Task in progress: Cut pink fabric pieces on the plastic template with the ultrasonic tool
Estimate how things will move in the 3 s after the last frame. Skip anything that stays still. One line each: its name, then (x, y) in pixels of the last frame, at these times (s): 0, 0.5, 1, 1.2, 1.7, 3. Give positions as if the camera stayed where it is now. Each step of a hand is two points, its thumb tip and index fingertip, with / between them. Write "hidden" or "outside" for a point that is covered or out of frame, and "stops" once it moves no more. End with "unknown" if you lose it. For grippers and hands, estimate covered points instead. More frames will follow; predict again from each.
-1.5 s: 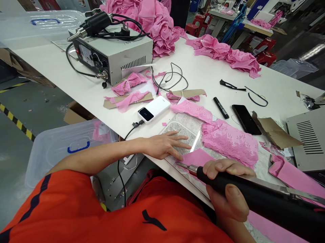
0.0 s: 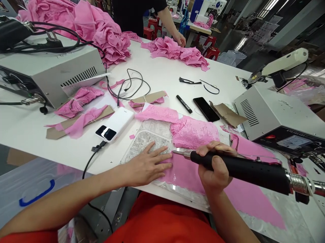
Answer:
black ultrasonic hand tool: (250, 171) (254, 173) (245, 172) (243, 172) (242, 175) (223, 183)
pink lace-backed fabric panel: (184, 172) (184, 172) (180, 173) (179, 173) (177, 174) (170, 172)
left hand: (164, 174)/(171, 166) (158, 179)/(166, 170) (151, 186)/(161, 178) (151, 186)/(161, 178) (148, 191)/(158, 183) (144, 195)/(153, 186)
right hand: (213, 156)/(216, 150) (216, 157)/(220, 152) (210, 160)/(213, 154) (208, 159)/(211, 154) (207, 162)/(209, 157) (186, 170)/(188, 168)

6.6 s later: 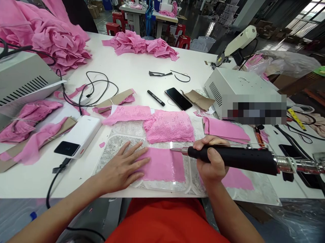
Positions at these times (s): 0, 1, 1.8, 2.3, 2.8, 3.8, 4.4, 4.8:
black ultrasonic hand tool: (239, 159) (269, 164) (267, 163) (264, 162) (260, 161) (273, 173) (281, 177) (283, 186)
right hand: (208, 149)/(211, 145) (233, 152)/(237, 147) (232, 151)/(235, 146) (229, 151)/(233, 146) (226, 150)/(230, 147) (235, 162)/(237, 156) (243, 165)/(242, 159) (246, 177)/(243, 168)

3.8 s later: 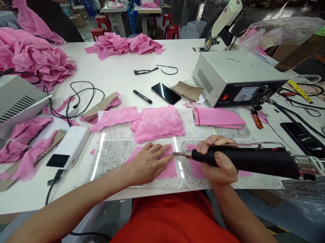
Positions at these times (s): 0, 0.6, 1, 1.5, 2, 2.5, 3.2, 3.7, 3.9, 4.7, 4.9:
black ultrasonic hand tool: (251, 160) (258, 163) (260, 173) (260, 172) (292, 159) (279, 151) (293, 155) (290, 161) (288, 160) (300, 168) (299, 169)
pink lace-backed fabric panel: (206, 167) (206, 167) (206, 167) (206, 167) (206, 167) (232, 162) (239, 163) (237, 167) (235, 167) (235, 160) (235, 160)
left hand: (166, 165)/(172, 157) (167, 166)/(172, 158) (169, 168)/(172, 158) (168, 168)/(172, 158) (194, 175)/(196, 165) (196, 172)/(198, 158) (197, 178)/(199, 165) (198, 187)/(200, 175) stops
right hand: (215, 153)/(216, 146) (221, 155)/(221, 149) (224, 167)/(222, 159) (222, 164)/(222, 158) (251, 147)/(253, 141) (240, 142)/(243, 136) (251, 147)/(253, 140) (248, 154)/(249, 146) (246, 153)/(248, 146) (256, 161)/(254, 154) (254, 161)/(251, 154)

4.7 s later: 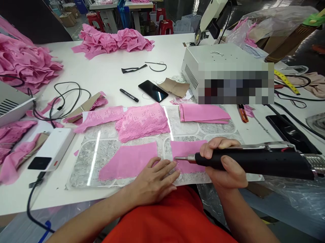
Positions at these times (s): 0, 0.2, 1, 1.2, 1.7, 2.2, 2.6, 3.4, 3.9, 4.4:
black ultrasonic hand tool: (259, 162) (258, 163) (267, 157) (268, 156) (285, 154) (291, 158) (288, 156) (311, 161) outside outside
pink lace-backed fabric panel: (193, 157) (193, 156) (196, 160) (196, 159) (199, 156) (200, 156) (199, 156) (200, 153) stops
left hand: (176, 185)/(180, 173) (176, 185)/(180, 174) (173, 162)/(176, 152) (173, 162)/(175, 151) (172, 161)/(176, 151) (172, 161)/(177, 151) (172, 161)/(177, 151) stops
right hand: (223, 157)/(222, 149) (221, 157)/(220, 150) (230, 145)/(234, 140) (230, 144)/(233, 140) (244, 142)/(247, 138) (251, 145)/(255, 141) (250, 143)/(255, 140) (268, 144)/(273, 142) (290, 154)/(296, 150) (286, 154)/(290, 151)

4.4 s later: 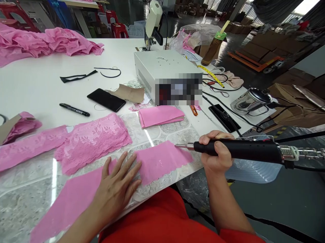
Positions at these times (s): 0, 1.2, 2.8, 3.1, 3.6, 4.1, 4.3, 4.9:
black ultrasonic hand tool: (244, 150) (266, 159) (194, 163) stops
pink lace-backed fabric panel: (72, 201) (72, 201) (72, 201) (72, 201) (72, 201) (68, 233) (63, 236) (0, 168)
pink lace-backed fabric panel: (160, 161) (160, 161) (155, 167) (122, 178) (90, 199) (82, 213) (77, 217) (1, 159)
left hand: (137, 177)/(142, 163) (135, 177)/(142, 162) (158, 149)/(160, 149) (96, 173)/(96, 171) (33, 231)/(55, 208) outside outside outside
right hand: (215, 143)/(218, 140) (235, 151)/(235, 146) unknown

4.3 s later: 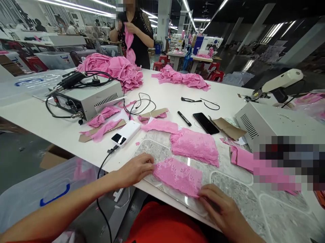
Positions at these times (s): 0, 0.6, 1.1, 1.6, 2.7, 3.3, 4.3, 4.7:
pink lace-backed fabric panel: (177, 180) (161, 124) stops
pink lace-backed fabric panel: (178, 176) (162, 120) (161, 124) stops
pink lace piece: (195, 146) (195, 146) (195, 146) (191, 142) (191, 141) (190, 141) (166, 173) (166, 173)
left hand: (152, 168)/(154, 172) (146, 116)/(146, 119) (171, 144)/(171, 142) (177, 145)/(178, 146) (178, 138)/(176, 142) (182, 136)/(181, 140) (171, 151)/(173, 149) (177, 143)/(176, 145)
right hand: (203, 195)/(198, 196) (179, 121)/(177, 123) (199, 143)/(196, 141) (199, 148)/(197, 144) (196, 149)/(192, 149) (193, 145)/(193, 144) (189, 157)/(186, 155) (186, 153)/(186, 148)

